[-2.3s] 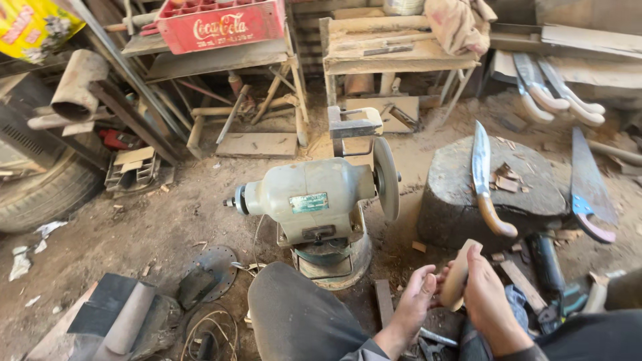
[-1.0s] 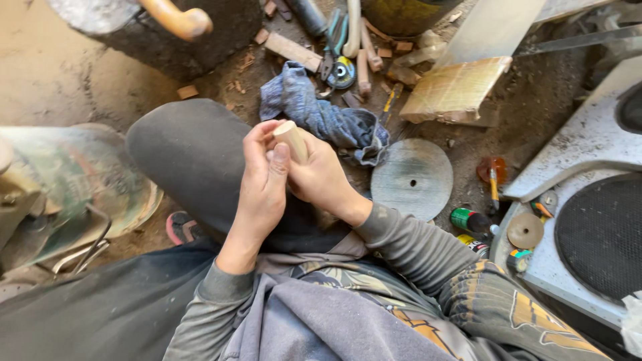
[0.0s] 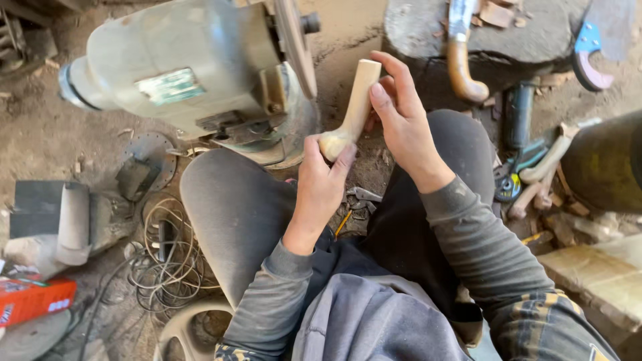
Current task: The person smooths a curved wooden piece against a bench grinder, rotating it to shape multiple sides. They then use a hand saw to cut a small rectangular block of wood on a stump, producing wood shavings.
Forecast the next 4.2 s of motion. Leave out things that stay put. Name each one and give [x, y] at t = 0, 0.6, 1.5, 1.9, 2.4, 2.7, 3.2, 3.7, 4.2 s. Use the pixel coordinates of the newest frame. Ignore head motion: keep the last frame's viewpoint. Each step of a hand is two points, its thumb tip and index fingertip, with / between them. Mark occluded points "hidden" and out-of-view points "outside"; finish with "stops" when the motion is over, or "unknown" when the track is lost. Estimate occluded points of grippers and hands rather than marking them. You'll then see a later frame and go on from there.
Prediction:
pale curved wooden handle: [356, 108] [302, 66] [312, 66] [311, 82] [483, 151] [529, 209] [574, 180] [562, 178] [550, 176]
pale curved wooden handle: [547, 160] [547, 160] [547, 160] [547, 160] [547, 160] [547, 160] [547, 160] [564, 135] [545, 162]
left hand: [352, 144]/[333, 138] [331, 112]/[315, 113] [326, 127]/[330, 131] [314, 135]/[330, 140] [401, 189]/[398, 180] [406, 192]/[400, 178] [401, 190]/[400, 180] [400, 180]/[401, 178] [401, 174]/[400, 175]
right hand: [373, 87]/[372, 54] [329, 51]/[321, 35] [334, 56]/[325, 43] [321, 65]/[321, 55] [454, 137]/[458, 161] [511, 194]/[508, 196] [524, 187]/[540, 182] [543, 150]/[547, 155] [499, 163]/[513, 155]

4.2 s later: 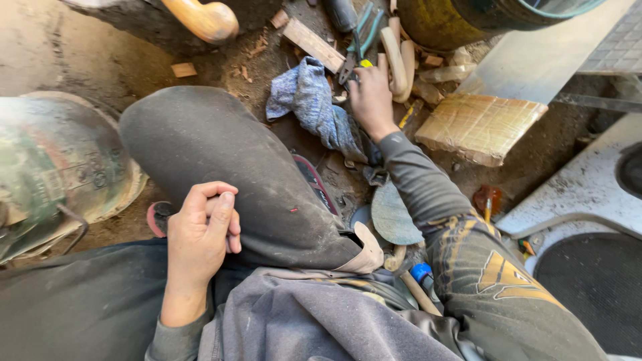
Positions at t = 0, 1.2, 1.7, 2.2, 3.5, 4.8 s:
machete with wooden handle: [199, 16] hidden hidden hidden outside outside
left hand: [230, 197]/[234, 194] [59, 321]/[24, 310] [87, 343]/[75, 316] [86, 342]/[87, 317] outside outside
right hand: [352, 83]/[360, 68] [512, 146]/[519, 136] unknown

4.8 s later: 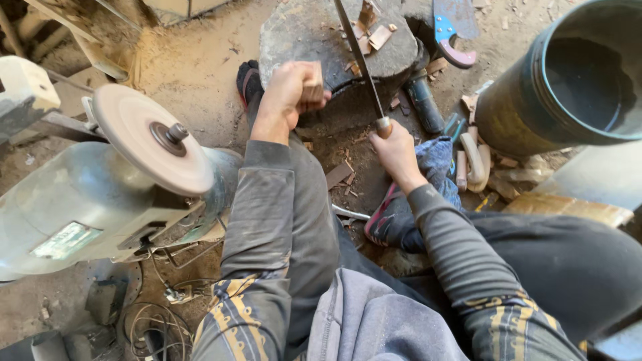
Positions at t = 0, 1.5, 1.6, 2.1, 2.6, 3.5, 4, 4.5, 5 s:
machete with wooden handle: [365, 72] [357, 64] [346, 66] [373, 55] [386, 42] [358, 57] [397, 55] [345, 58] [335, 72]
brown rectangular wood block: [312, 84] [324, 59] [318, 57] [325, 62] [325, 60] [324, 67] [324, 69] [321, 73] [325, 74]
left hand: [311, 68]/[317, 67] [321, 71]/[303, 55] [320, 70]/[303, 50] [319, 76]/[302, 60] [321, 77]/[299, 59] [317, 83]/[295, 71] [316, 88]/[295, 76] [320, 85]/[297, 73] [311, 88]/[300, 78]
right hand: [371, 135]/[379, 133] [381, 135]/[391, 136] [380, 139]/[387, 140] [378, 126]/[386, 131] [386, 123]/[394, 131] [373, 135]/[382, 141] [384, 129]/[394, 134] [373, 138]/[385, 141] [367, 153]/[372, 154]

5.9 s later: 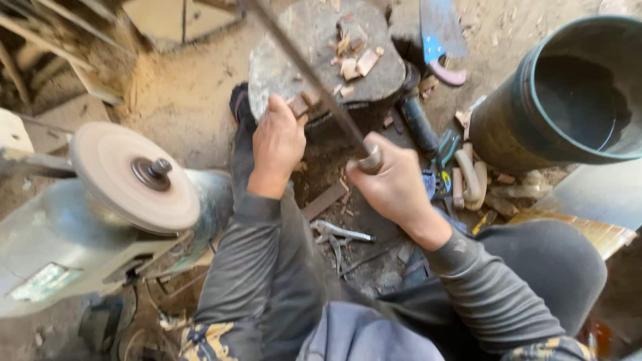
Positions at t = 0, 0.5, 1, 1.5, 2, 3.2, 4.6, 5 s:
machete with wooden handle: [319, 88] [312, 96] [407, 72] [400, 67] [332, 97] [319, 95] [330, 128] [324, 85]
brown rectangular wood block: [304, 103] [307, 111] [327, 93] [324, 83] [309, 105] [311, 103] [313, 112] [308, 110]
left hand: [305, 113]/[282, 104] [294, 120]/[285, 108] [317, 131]/[314, 97] [335, 66]/[316, 41] [309, 114]/[285, 99] [310, 116]/[294, 103] [310, 118]/[290, 96] [306, 120]/[282, 104]
right hand: [355, 168]/[369, 170] [355, 180]/[361, 180] [397, 145]/[408, 150] [391, 156]/[408, 156] [357, 177]/[368, 177] [361, 168]/[363, 162] [357, 165]/[359, 163] [357, 168]/[365, 170]

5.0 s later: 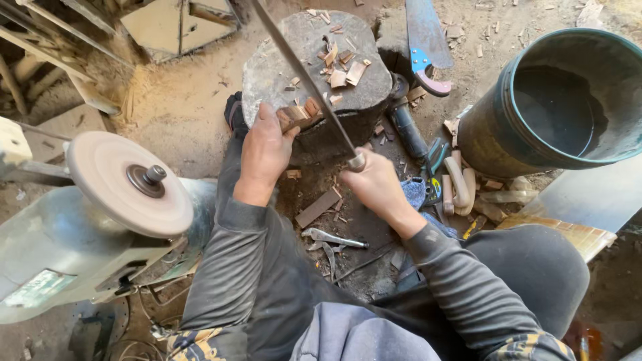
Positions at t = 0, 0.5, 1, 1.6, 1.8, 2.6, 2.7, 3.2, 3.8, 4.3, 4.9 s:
machete with wooden handle: [313, 92] [324, 92] [304, 104] [300, 106] [302, 97] [301, 100] [297, 101] [299, 100] [302, 94] [292, 97] [303, 121]
left hand: [297, 125]/[273, 110] [296, 126]/[272, 114] [301, 125]/[277, 115] [301, 134]/[281, 121] [298, 126]/[277, 117] [296, 130]/[282, 117] [300, 120]/[280, 111] [300, 126]/[281, 117] [299, 125]/[281, 115] stops
right hand: [346, 170]/[353, 172] [343, 181]/[349, 181] [342, 176]/[346, 175] [342, 181]/[348, 181] [339, 191]/[344, 190] [343, 183]/[349, 179] [345, 182]/[352, 179] [332, 190]/[338, 187] [332, 189]/[344, 187] [340, 179]/[346, 177] [340, 178]/[345, 177]

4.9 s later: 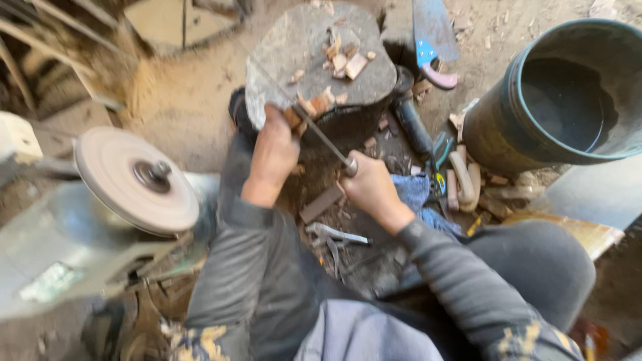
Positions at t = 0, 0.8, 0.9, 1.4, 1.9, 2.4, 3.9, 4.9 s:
machete with wooden handle: [304, 118] [305, 94] [305, 97] [311, 108] [312, 104] [290, 101] [322, 93] [366, 83]
brown rectangular wood block: [309, 110] [310, 109] [312, 121] [306, 110] [304, 113] [305, 117] [292, 104] [304, 122]
left hand: [292, 133]/[278, 113] [304, 127]/[285, 118] [303, 127]/[282, 110] [302, 125]/[281, 119] [300, 128]/[279, 120] [300, 124]/[278, 114] [293, 111]/[278, 101] [273, 147]/[282, 116]
right hand: [342, 175]/[348, 174] [346, 171]/[351, 171] [345, 169]/[350, 167] [342, 175]/[353, 179] [344, 181]/[357, 184] [343, 183]/[348, 179] [352, 174]/[361, 173] [365, 161]/[374, 158]

